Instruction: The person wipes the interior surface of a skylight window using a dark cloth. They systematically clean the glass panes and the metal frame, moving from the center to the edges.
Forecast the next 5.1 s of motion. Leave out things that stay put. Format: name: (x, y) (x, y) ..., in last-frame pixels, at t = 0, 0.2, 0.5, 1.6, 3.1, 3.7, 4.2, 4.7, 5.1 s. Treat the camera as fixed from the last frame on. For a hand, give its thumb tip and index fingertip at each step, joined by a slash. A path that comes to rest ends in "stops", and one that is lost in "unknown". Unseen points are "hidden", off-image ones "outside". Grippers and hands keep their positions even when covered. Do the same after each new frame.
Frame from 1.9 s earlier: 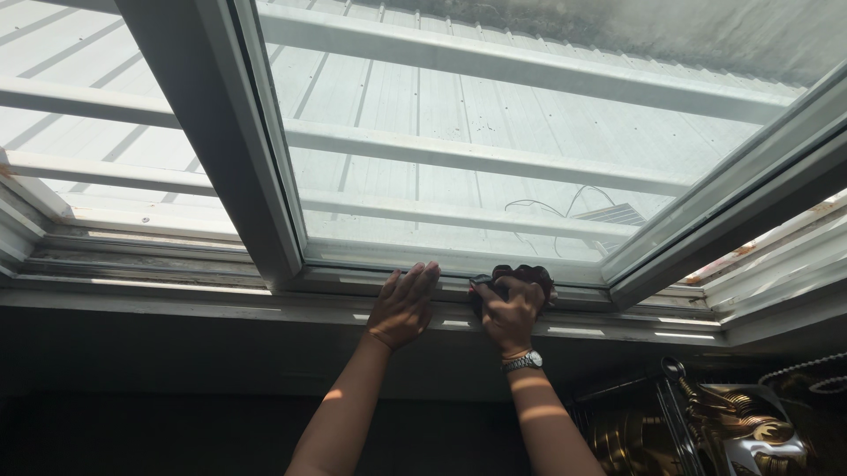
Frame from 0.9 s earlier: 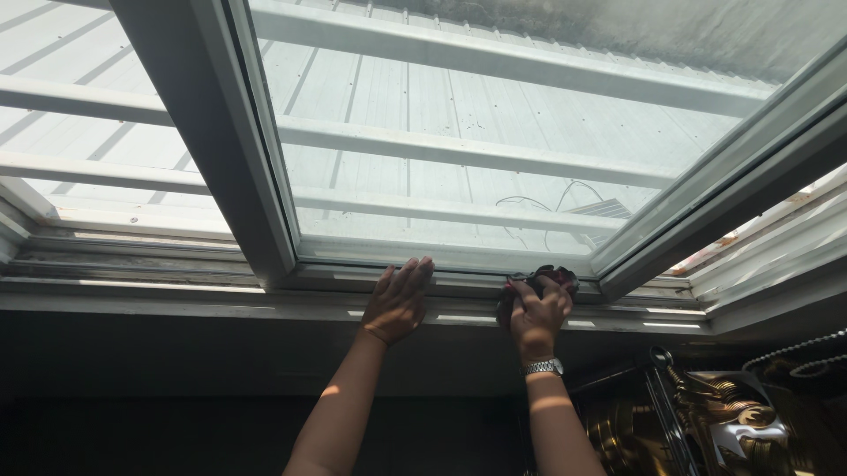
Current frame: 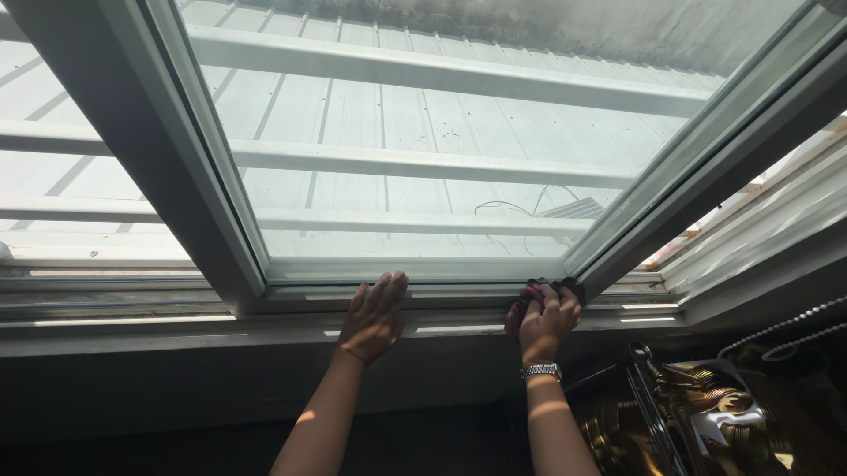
dark cloth with red patches: (545, 295) (516, 296) (531, 294) (480, 299) (522, 303) (530, 306) (530, 307) (527, 300) (503, 294)
right hand: (536, 297)/(536, 287) (505, 302)/(507, 293) (526, 297)/(527, 287) (471, 310)/(470, 296) (510, 303)/(520, 294) (523, 306)/(538, 299) (525, 301)/(540, 298) (522, 299)/(530, 285) (488, 295)/(492, 284)

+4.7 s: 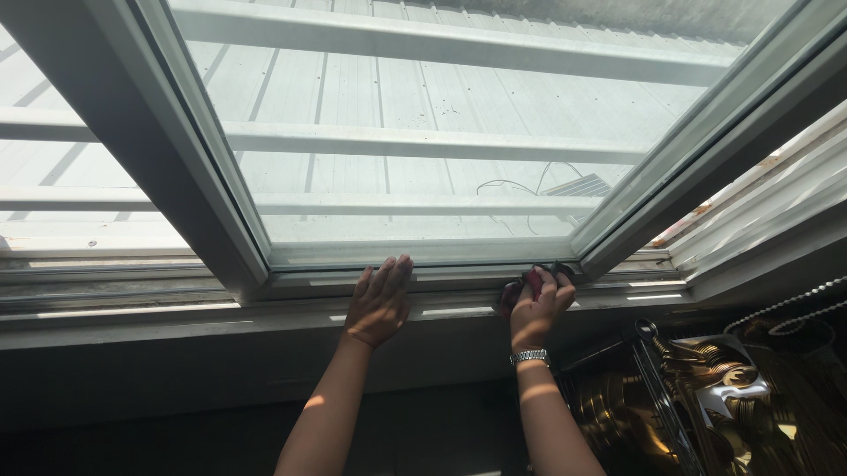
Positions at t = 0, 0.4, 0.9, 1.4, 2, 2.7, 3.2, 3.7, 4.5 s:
dark cloth with red patches: (532, 284) (507, 279) (477, 278) (465, 274) (487, 274) (478, 273) (480, 278) (466, 274) (461, 273)
right hand: (526, 283)/(535, 270) (493, 279)/(497, 269) (458, 305)/(454, 284) (442, 296)/(435, 282) (461, 285)/(452, 274) (448, 291)/(441, 278) (455, 298)/(451, 274) (447, 287)/(437, 272) (442, 289)/(435, 275)

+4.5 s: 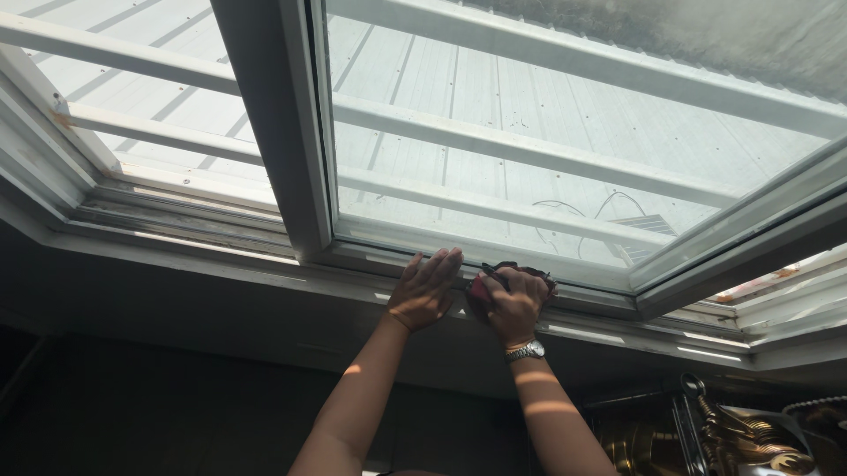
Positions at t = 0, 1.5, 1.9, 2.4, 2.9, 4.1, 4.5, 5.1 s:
dark cloth with red patches: (508, 282) (468, 281) (463, 283) (440, 275) (421, 268) (439, 272) (403, 263) (403, 266)
left hand: (450, 291)/(460, 259) (364, 270)/(368, 240) (362, 269)/(369, 240) (361, 272)/(370, 240) (360, 272)/(367, 238) (359, 270)/(369, 239) (359, 269)/(369, 237) (391, 294)/(385, 270)
right hand: (485, 293)/(482, 277) (449, 281)/(450, 271) (449, 283)/(451, 272) (419, 284)/(420, 265) (403, 292)/(394, 264) (425, 292)/(418, 263) (390, 280)/(378, 257) (407, 265)/(409, 242)

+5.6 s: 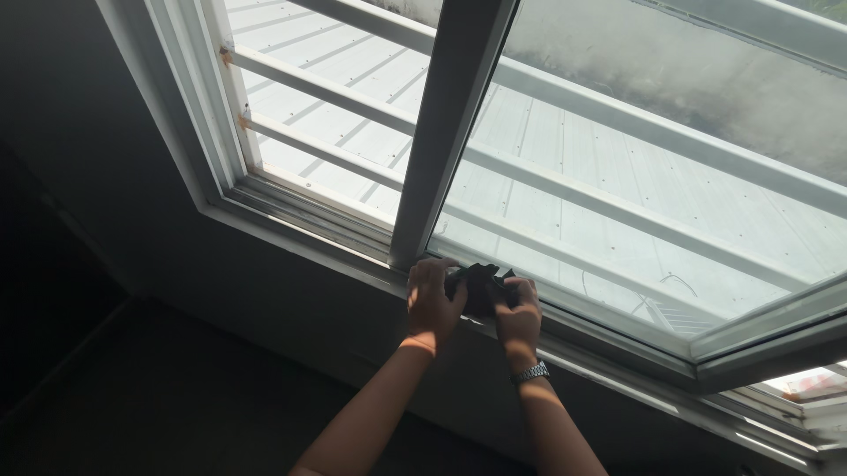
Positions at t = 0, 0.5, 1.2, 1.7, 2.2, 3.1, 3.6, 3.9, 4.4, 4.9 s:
dark cloth with red patches: (480, 290) (465, 281) (457, 277) (439, 251) (437, 232) (428, 247) (429, 255) (432, 256) (426, 256) (434, 230)
left hand: (462, 281)/(455, 264) (453, 292)/(460, 284) (425, 267)/(429, 252) (430, 254)/(427, 218) (440, 231)/(429, 193) (431, 247)/(420, 220) (430, 253)/(421, 222) (430, 250)/(422, 224) (426, 255)/(417, 228) (437, 215)/(428, 194)
right hand: (492, 289)/(505, 284) (483, 289)/(491, 288) (475, 286)/(480, 278) (459, 275)/(465, 267) (444, 292)/(454, 283) (451, 296)/(456, 286) stops

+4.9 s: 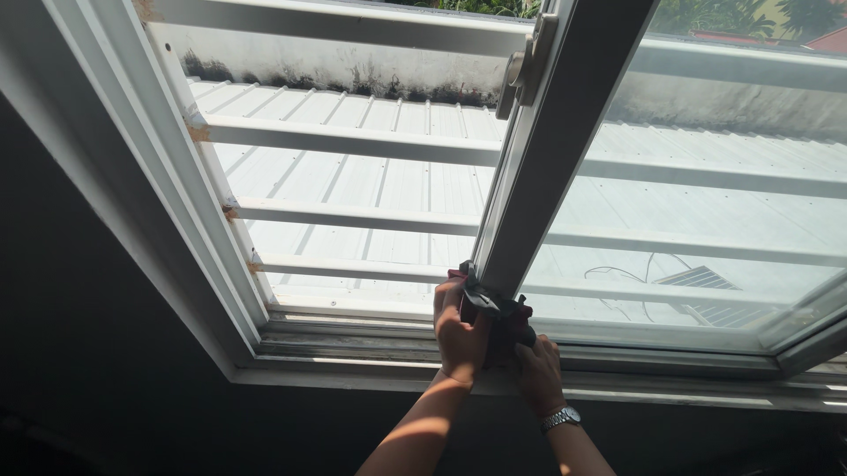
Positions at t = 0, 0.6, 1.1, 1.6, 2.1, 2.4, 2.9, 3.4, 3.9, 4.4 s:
dark cloth with red patches: (496, 315) (503, 306) (496, 313) (491, 330) (488, 333) (490, 339) (486, 345) (491, 343) (508, 309) (517, 299)
left hand: (492, 298)/(474, 279) (497, 283)/(481, 276) (496, 293)/(478, 273) (489, 317)/(469, 293) (483, 327)/(472, 306) (486, 332)/(471, 311) (487, 335)/(467, 315) (493, 331)/(477, 310) (510, 294)/(494, 279) (513, 282)/(489, 262)

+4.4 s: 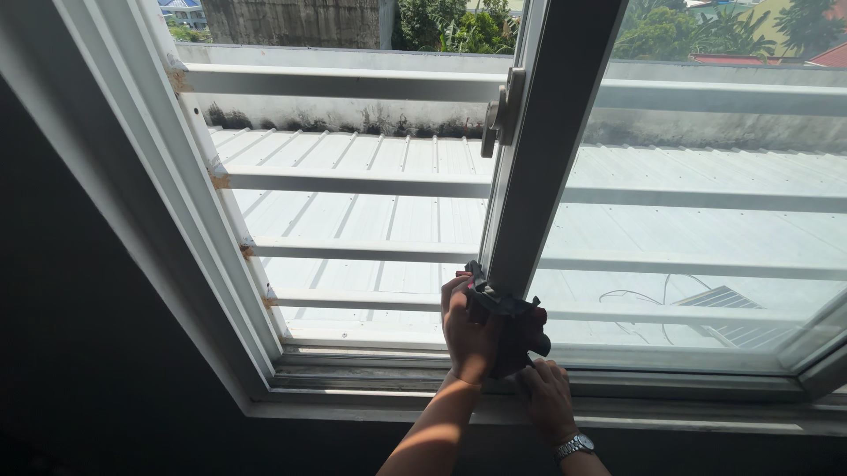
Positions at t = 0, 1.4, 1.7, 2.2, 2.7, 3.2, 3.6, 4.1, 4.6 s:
dark cloth with red patches: (508, 321) (516, 308) (519, 305) (488, 373) (471, 333) (479, 319) (489, 288) (491, 300) (479, 344)
left hand: (503, 305)/(478, 286) (506, 286)/(483, 268) (502, 280)/(486, 270) (494, 367)/(464, 343) (507, 365)/(499, 324) (520, 345)/(517, 304) (527, 316)/(532, 286) (528, 326)/(534, 290) (504, 370)/(518, 339)

